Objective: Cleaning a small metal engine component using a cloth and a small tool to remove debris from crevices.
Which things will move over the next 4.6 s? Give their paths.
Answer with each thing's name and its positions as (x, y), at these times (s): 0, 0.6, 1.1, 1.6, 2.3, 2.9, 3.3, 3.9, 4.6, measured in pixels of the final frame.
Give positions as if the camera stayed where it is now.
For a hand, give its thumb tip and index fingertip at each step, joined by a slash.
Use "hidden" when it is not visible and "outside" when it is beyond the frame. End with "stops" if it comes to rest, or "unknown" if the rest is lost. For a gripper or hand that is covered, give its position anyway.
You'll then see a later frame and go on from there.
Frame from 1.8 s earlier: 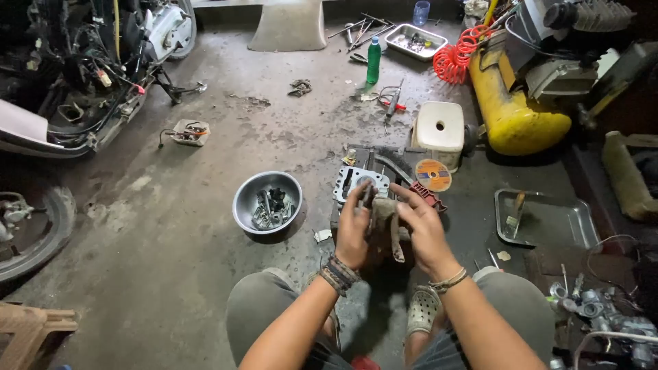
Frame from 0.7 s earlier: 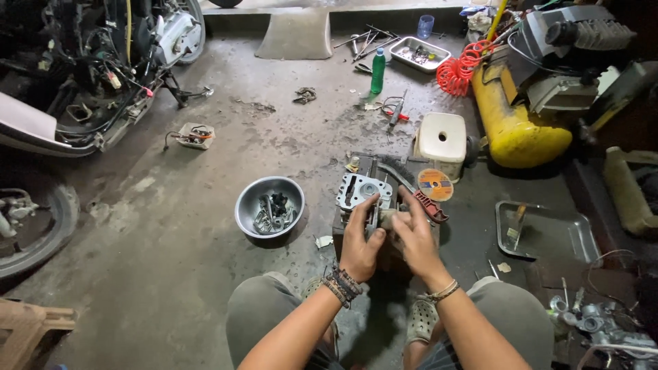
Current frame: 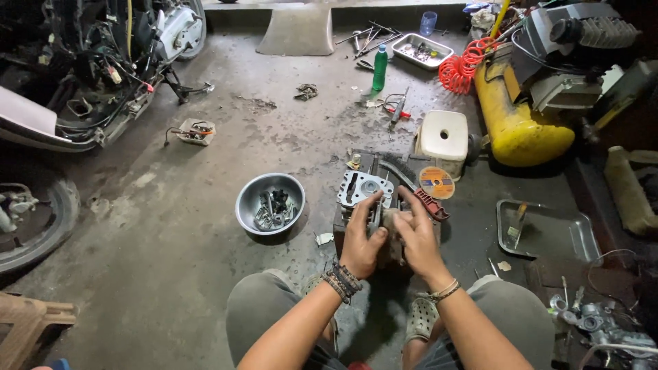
round dark metal engine plate: (375, 216) (374, 208) (391, 230) (372, 225) (382, 233) (355, 211) (362, 214) (371, 210) (365, 202)
dirty beige cloth: (393, 221) (390, 231) (405, 200) (386, 194) (414, 188) (380, 210) (377, 217) (382, 215) (392, 216)
left hand: (386, 231)/(383, 191) (377, 213)/(379, 185) (388, 221)/(402, 207) (362, 204)/(384, 191) (377, 209)/(402, 204) (325, 197)/(352, 175) (344, 211)/(360, 185) (363, 220)/(370, 187) (365, 205)/(367, 180)
right hand: (397, 216)/(400, 185) (395, 220)/(387, 202) (411, 219)/(417, 176) (408, 232)/(399, 191) (476, 206)/(438, 166) (415, 233)/(383, 199) (390, 234)/(376, 208) (383, 225)/(378, 199) (369, 239)/(367, 210)

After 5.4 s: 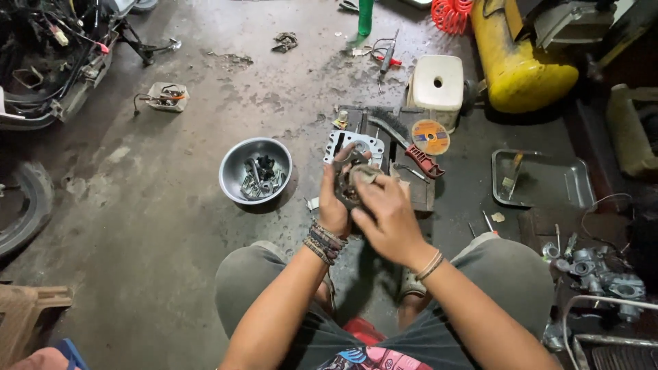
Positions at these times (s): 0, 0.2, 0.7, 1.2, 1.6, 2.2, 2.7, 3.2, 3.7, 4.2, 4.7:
dirty beige cloth: (367, 175) (369, 174) (371, 169) (369, 167) (369, 169) (369, 167) (389, 192) (369, 176) (373, 173) (365, 167) (363, 163)
left hand: (326, 163)/(354, 143) (313, 162)/(352, 140) (313, 147)/(355, 140) (320, 150)/(365, 145) (328, 155)/(370, 152) (315, 154)/(362, 147) (327, 160)/(361, 147) (315, 155)/(349, 146) (339, 158)/(361, 152) (325, 157)/(365, 152) (333, 159)/(362, 157)
right hand: (352, 211)/(352, 177) (353, 212)/(352, 181) (350, 217)/(347, 183) (355, 209)/(350, 177) (359, 208)/(349, 177) (360, 207)/(352, 181) (421, 170)/(406, 154) (365, 211)/(355, 194) (340, 232)/(343, 183) (343, 216)/(341, 174) (350, 208)/(348, 170)

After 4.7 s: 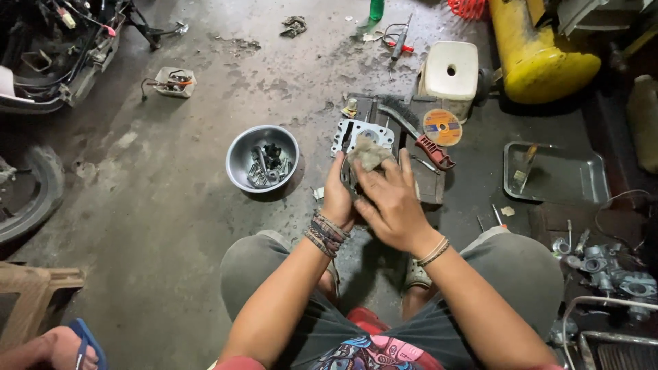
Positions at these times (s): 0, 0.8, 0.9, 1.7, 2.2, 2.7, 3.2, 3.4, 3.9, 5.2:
round dark metal engine plate: (349, 175) (362, 183) (355, 179) (329, 161) (359, 164) (329, 160) (356, 165) (330, 161) (362, 167) (331, 161)
dirty beige cloth: (370, 154) (393, 145) (392, 144) (369, 170) (356, 177) (349, 183) (358, 172) (351, 179) (363, 169) (356, 174)
left hand: (339, 150)/(369, 148) (322, 146)/(373, 148) (312, 143)/(364, 142) (289, 146)/(327, 135) (323, 153)/(364, 144) (287, 145)/(326, 129) (326, 154)/(356, 141) (295, 145)/(324, 131) (343, 147)/(359, 138) (295, 133)/(323, 139)
right hand: (356, 200)/(354, 162) (381, 188)/(378, 152) (380, 188)/(376, 150) (364, 216)/(351, 179) (356, 233)/(340, 192) (353, 238)/(334, 196) (350, 229)/(338, 183) (348, 234)/(334, 193) (349, 227)/(344, 182) (354, 228)/(343, 189)

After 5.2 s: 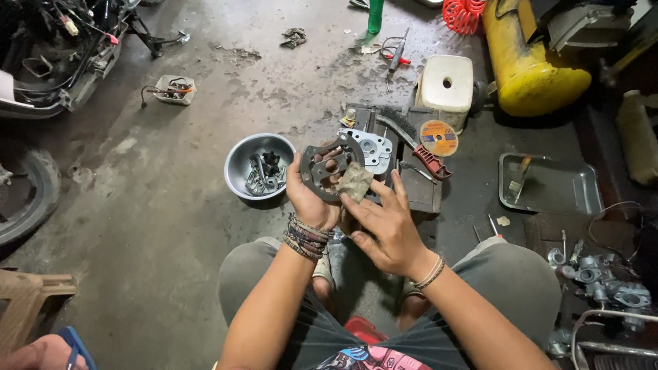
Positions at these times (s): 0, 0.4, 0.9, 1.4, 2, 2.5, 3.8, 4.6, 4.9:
round dark metal engine plate: (330, 170) (358, 177) (353, 176) (299, 153) (320, 161) (329, 163) (343, 168) (346, 169) (339, 166)
dirty beige cloth: (355, 182) (357, 184) (361, 184) (417, 166) (489, 173) (431, 205) stops
left hand: (295, 142)/(322, 147) (335, 160)/(355, 156) (329, 164)/(356, 153) (252, 151)/(280, 128) (282, 147)/(313, 131) (293, 147)/(321, 137) (318, 140)/(343, 135) (325, 144)/(341, 137) (309, 156)/(315, 149)
right hand: (352, 235)/(341, 197) (350, 237)/(340, 197) (352, 219)/(352, 187) (465, 133)/(466, 105) (605, 108)/(581, 122) (428, 160)/(441, 155) (387, 167)/(387, 160) (382, 180)/(385, 173) (426, 162)/(434, 161)

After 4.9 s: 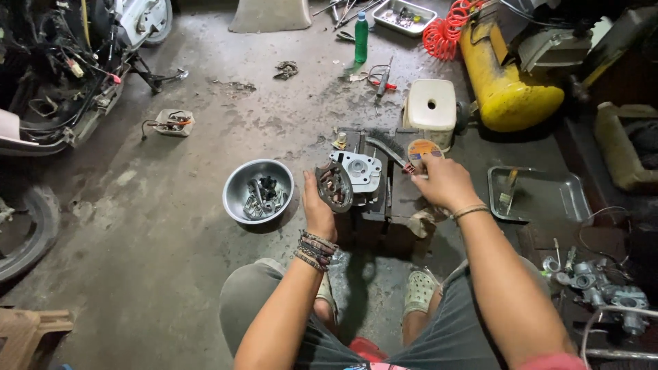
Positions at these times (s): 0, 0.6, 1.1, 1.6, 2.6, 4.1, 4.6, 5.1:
round dark metal engine plate: (333, 186) (325, 186) (327, 190) (333, 189) (359, 160) (351, 171) (351, 167) (387, 180)
thin metal scraping tool: hidden hidden hidden hidden (406, 152) (373, 170) (395, 161) (422, 129)
left hand: (304, 178)/(310, 172) (295, 177)/(295, 173) (299, 181)/(300, 176) (296, 181)/(308, 176) (321, 138)/(353, 133) (321, 156)/(338, 152) (329, 153)/(344, 145) (405, 208)/(376, 138)
right hand: (415, 177)/(422, 176) (394, 178)/(396, 173) (391, 175)/(392, 177) (392, 174)/(394, 177) (420, 141)/(416, 135) (385, 174)/(383, 169) (409, 162)/(408, 156) (437, 133)/(430, 132)

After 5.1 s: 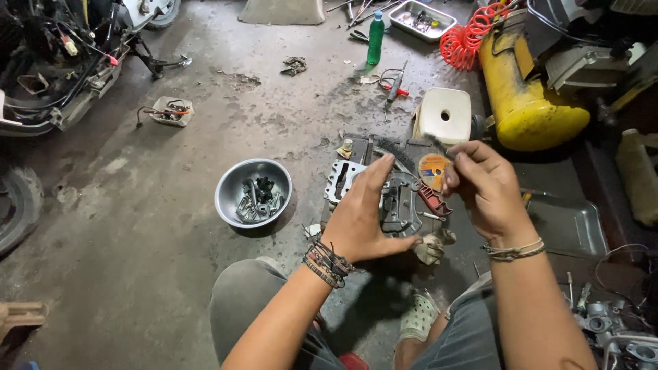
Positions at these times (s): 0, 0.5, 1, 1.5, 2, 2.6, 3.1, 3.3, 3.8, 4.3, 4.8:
round dark metal engine plate: (399, 206) (396, 207) (359, 186) (360, 191) (362, 191) (362, 191) (370, 192) (368, 193) stops
thin metal scraping tool: (442, 148) (419, 184) (431, 166) (392, 181) (386, 204) (406, 185) (424, 179) (398, 199) (403, 197) (417, 188) (402, 197)
left hand: (417, 238)/(391, 156) (415, 239)/(388, 166) (336, 165)/(351, 148) (334, 167)/(352, 155) (337, 166)/(354, 157) (339, 164)/(363, 158) (349, 167)/(368, 160) (342, 167)/(365, 160) (332, 165)/(366, 160) (342, 169)/(372, 167) (336, 168)/(369, 166)
right hand: (460, 155)/(451, 152) (433, 184)/(427, 192) (435, 168)/(433, 161) (401, 190)/(397, 179) (394, 211)/(391, 210) (413, 189)/(416, 186) (433, 187)/(436, 180) (408, 206)/(406, 199) (413, 201)/(406, 197) (427, 192)/(424, 183) (418, 200)/(414, 191)

